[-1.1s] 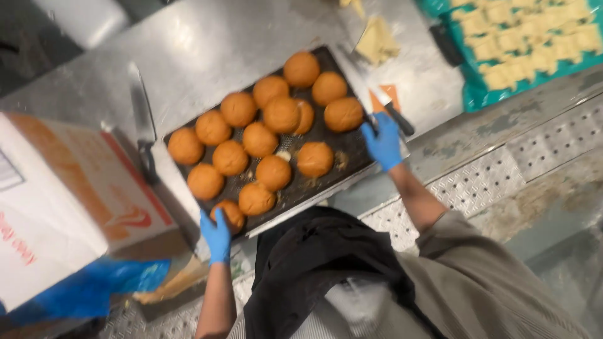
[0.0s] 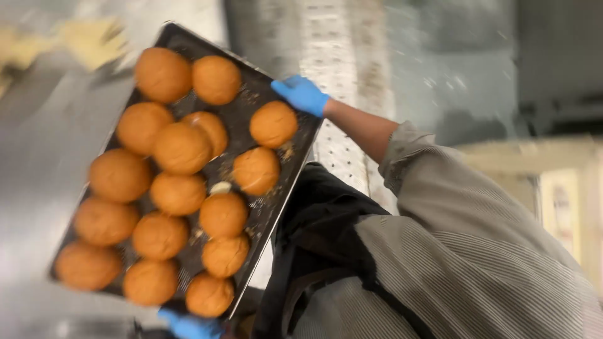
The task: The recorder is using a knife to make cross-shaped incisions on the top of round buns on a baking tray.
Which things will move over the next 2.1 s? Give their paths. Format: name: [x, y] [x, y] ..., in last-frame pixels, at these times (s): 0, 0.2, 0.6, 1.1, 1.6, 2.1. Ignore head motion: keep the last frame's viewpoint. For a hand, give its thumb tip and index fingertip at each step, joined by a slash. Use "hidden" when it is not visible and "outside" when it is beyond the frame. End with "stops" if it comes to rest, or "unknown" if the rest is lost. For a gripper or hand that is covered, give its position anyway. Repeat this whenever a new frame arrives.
dark baking tray of round buns: [187, 174] [212, 135] [344, 85] outside outside outside
right hand: [274, 82]/[282, 89] [339, 85]/[333, 94] [455, 122]/[435, 117] [462, 61]/[457, 62] outside outside

